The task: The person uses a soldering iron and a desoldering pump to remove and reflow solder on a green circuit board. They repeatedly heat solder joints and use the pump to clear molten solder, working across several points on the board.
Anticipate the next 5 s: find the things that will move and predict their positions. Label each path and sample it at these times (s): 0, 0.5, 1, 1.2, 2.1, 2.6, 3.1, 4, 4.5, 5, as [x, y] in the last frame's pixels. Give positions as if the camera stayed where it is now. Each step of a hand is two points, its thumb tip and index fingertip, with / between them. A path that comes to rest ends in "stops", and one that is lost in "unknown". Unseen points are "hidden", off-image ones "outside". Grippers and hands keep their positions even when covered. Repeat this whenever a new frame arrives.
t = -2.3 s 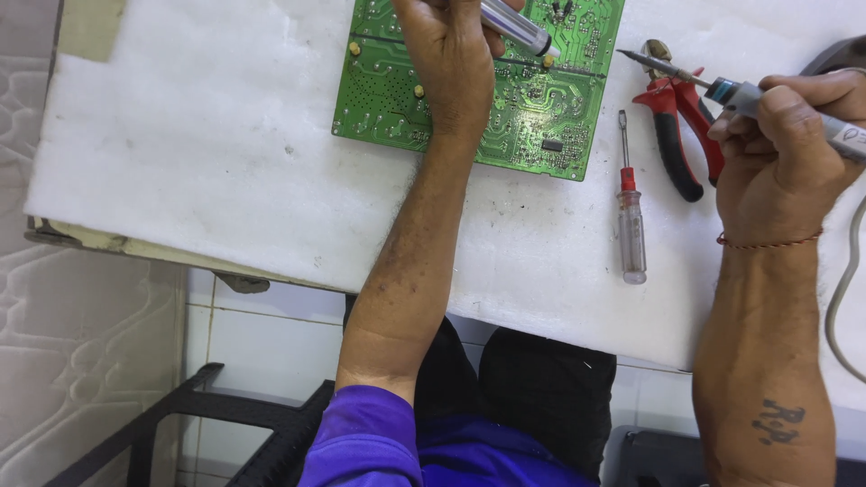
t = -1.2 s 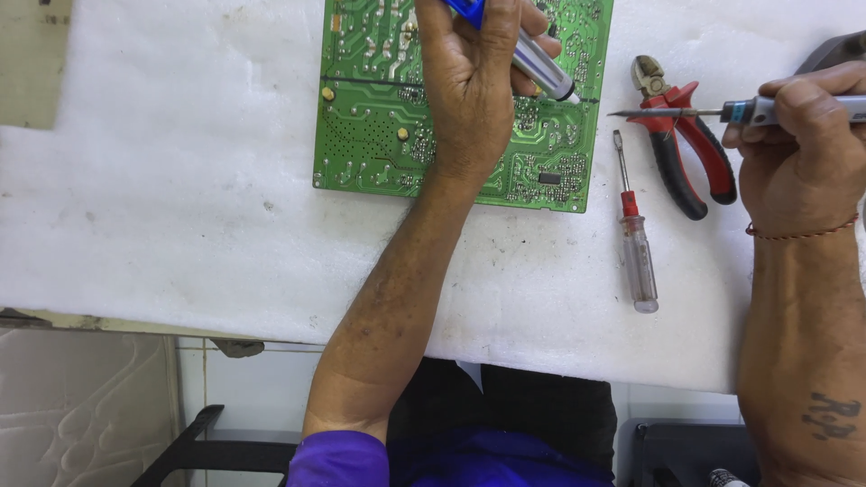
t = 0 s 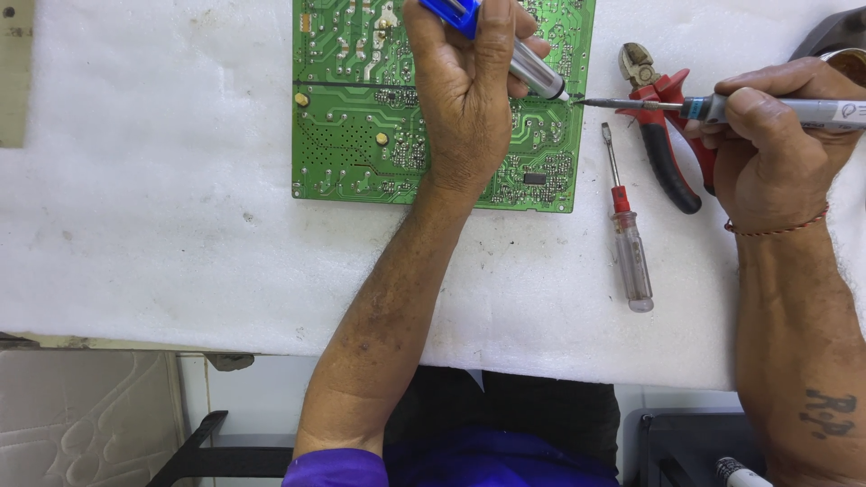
blue and silver desoldering pump: [495, 38] [497, 38] [494, 37] [495, 37] [493, 38] [494, 37] [495, 37] [493, 36] [483, 36] [478, 35]
left hand: [492, 9]/outside [494, 10]/outside [490, 8]/[480, 1] [488, 7]/outside [488, 7]/outside [490, 9]/outside [494, 11]/outside [492, 13]/outside [473, 6]/outside [468, 0]/outside
right hand: [739, 99]/[726, 94] [726, 114]/[716, 99] [727, 109]/[721, 98] [731, 103]/[721, 97] [730, 107]/[722, 103] [724, 99]/[722, 102] [720, 105]/[718, 101] [715, 108]/[715, 100] [722, 98]/[717, 97] [729, 102]/[719, 99]

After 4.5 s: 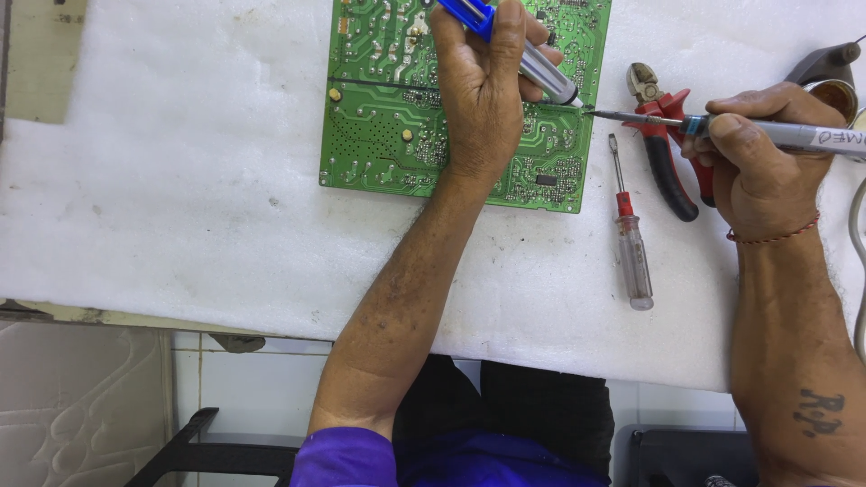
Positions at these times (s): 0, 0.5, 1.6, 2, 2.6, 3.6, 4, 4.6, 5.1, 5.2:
grey soldering iron: [739, 129] [742, 130] [729, 147] [730, 145] [727, 142] [727, 139] [728, 141] [723, 176] stops
blue and silver desoldering pump: [511, 42] [506, 41] [506, 48] [508, 47] [491, 39] [504, 47] stops
left hand: [506, 15]/[499, 4] [502, 9]/outside [501, 13]/outside [502, 13]/[495, 1] [480, 10]/outside [496, 13]/[492, 2] stops
right hand: [720, 113]/[715, 112] [726, 117]/[716, 115] [705, 143]/[708, 125] [706, 142]/[709, 126] [702, 136]/[704, 122] [708, 131]/[705, 124] [705, 130]/[705, 124] [695, 159]/[697, 154] stops

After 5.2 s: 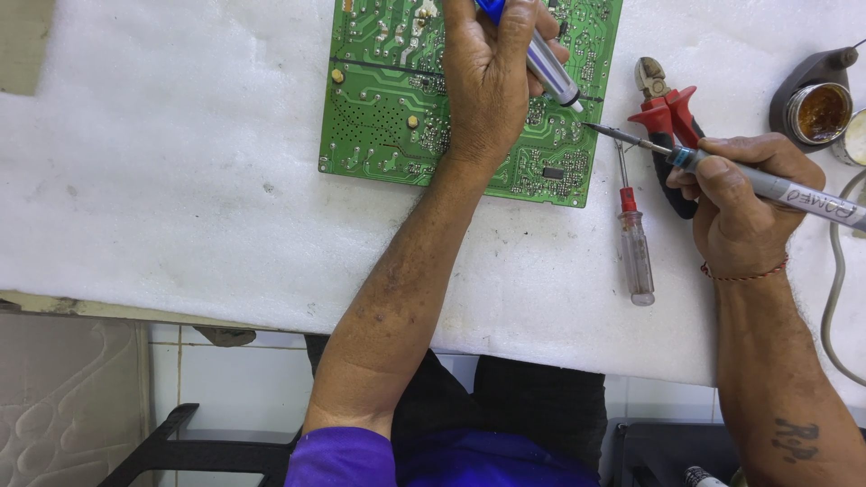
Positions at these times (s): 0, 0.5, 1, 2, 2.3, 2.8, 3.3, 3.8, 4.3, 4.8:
grey soldering iron: [727, 173] [719, 191] [727, 158] [669, 238] [640, 251] [627, 250] [714, 219] [755, 210] [829, 107] [811, 54]
blue and silver desoldering pump: [521, 34] [523, 35] [521, 36] [519, 43] [522, 46] [523, 42] [512, 26] [498, 19] [502, 26] [505, 27]
left hand: outside outside [519, 1]/outside [519, 1]/outside [526, 0]/outside outside outside outside outside outside
right hand: [703, 158]/[704, 149] [691, 170]/[697, 158] [715, 133]/[710, 151] [643, 215]/[656, 204] [614, 226]/[631, 217] [601, 220]/[619, 217] [684, 198]/[711, 190] [746, 187]/[751, 198] [816, 78]/[831, 103] [787, 17]/[813, 59]

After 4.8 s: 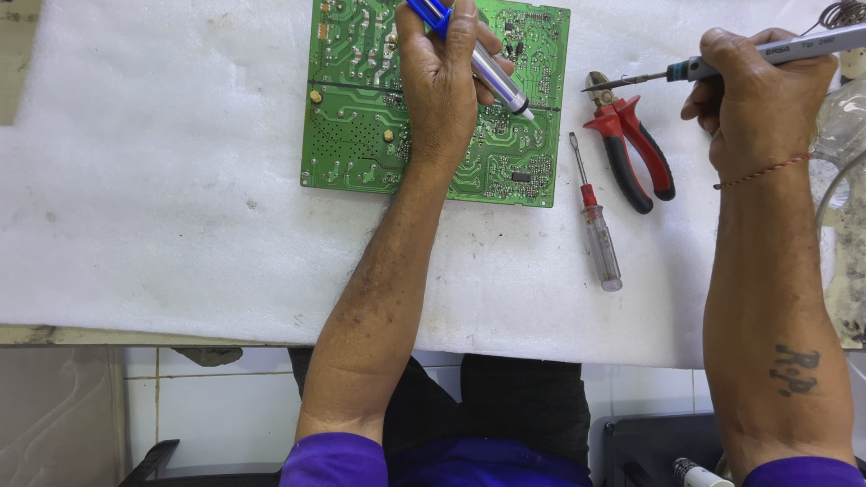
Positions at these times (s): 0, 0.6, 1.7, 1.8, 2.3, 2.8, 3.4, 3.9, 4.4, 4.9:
grey soldering iron: [731, 62] [739, 72] [730, 96] [727, 97] [742, 92] [732, 116] [728, 111] [743, 147] [750, 121] [779, 100]
right hand: [708, 33]/[732, 67] [721, 42]/[742, 75] [686, 91]/[709, 73] [681, 99]/[705, 78] [698, 79]/[719, 64] [682, 116]/[708, 92] [691, 86]/[707, 92] [710, 114]/[724, 126] [730, 92]/[747, 105] [777, 59]/[788, 102]

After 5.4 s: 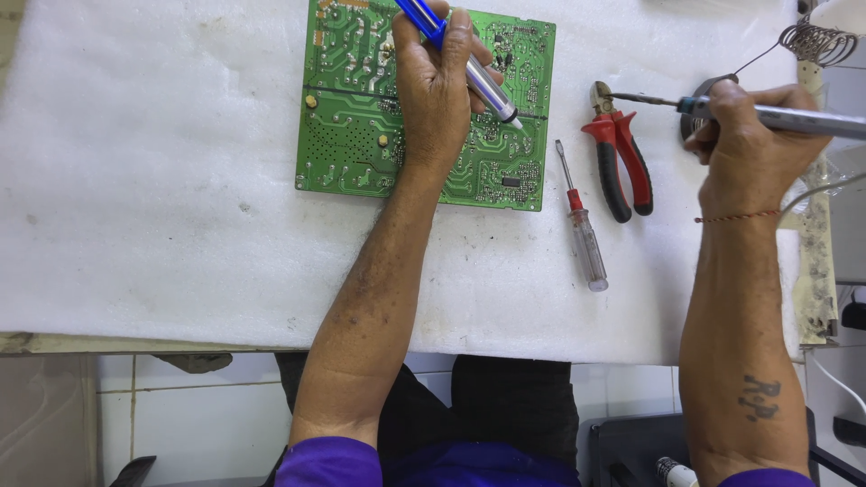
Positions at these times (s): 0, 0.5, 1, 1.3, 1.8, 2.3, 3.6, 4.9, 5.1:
grey soldering iron: [735, 112] [692, 156] [683, 166] [654, 178] [644, 183] [647, 178] [642, 177] stops
blue and silver desoldering pump: [457, 55] [453, 43] [335, 106] [307, 126] [419, 117] [422, 122] [423, 118] [440, 125] [447, 125]
left hand: [459, 19]/[455, 12] [450, 14]/[450, 4] [315, 81]/[317, 61] [299, 103]/[291, 89] [424, 100]/[410, 89] [424, 103]/[410, 90] [426, 96]/[414, 87] [437, 107]/[421, 91] [435, 110]/[425, 97]
right hand: [729, 80]/[745, 104] [690, 138]/[682, 138] [664, 146]/[657, 149] [623, 160]/[625, 156] [606, 166]/[610, 172] [612, 164]/[616, 171] [615, 164]/[619, 170] [617, 161]/[625, 175] [617, 160]/[627, 174]

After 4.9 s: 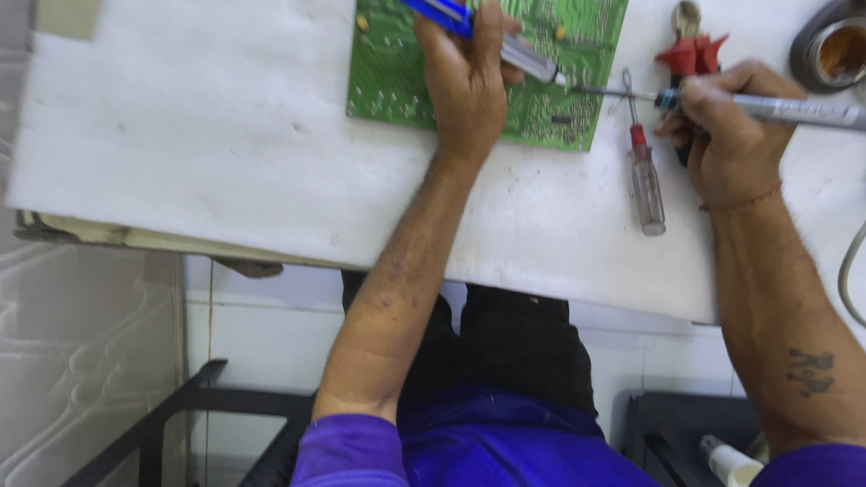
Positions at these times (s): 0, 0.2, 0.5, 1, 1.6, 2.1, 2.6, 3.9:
blue and silver desoldering pump: [487, 35] [496, 36] [510, 50] [473, 20] [477, 24] [478, 21] [479, 19] outside
left hand: [485, 11]/outside [483, 17]/[474, 4] [489, 19]/[498, 30] [478, 2]/outside [483, 4]/outside [483, 3]/outside [482, 4]/outside outside

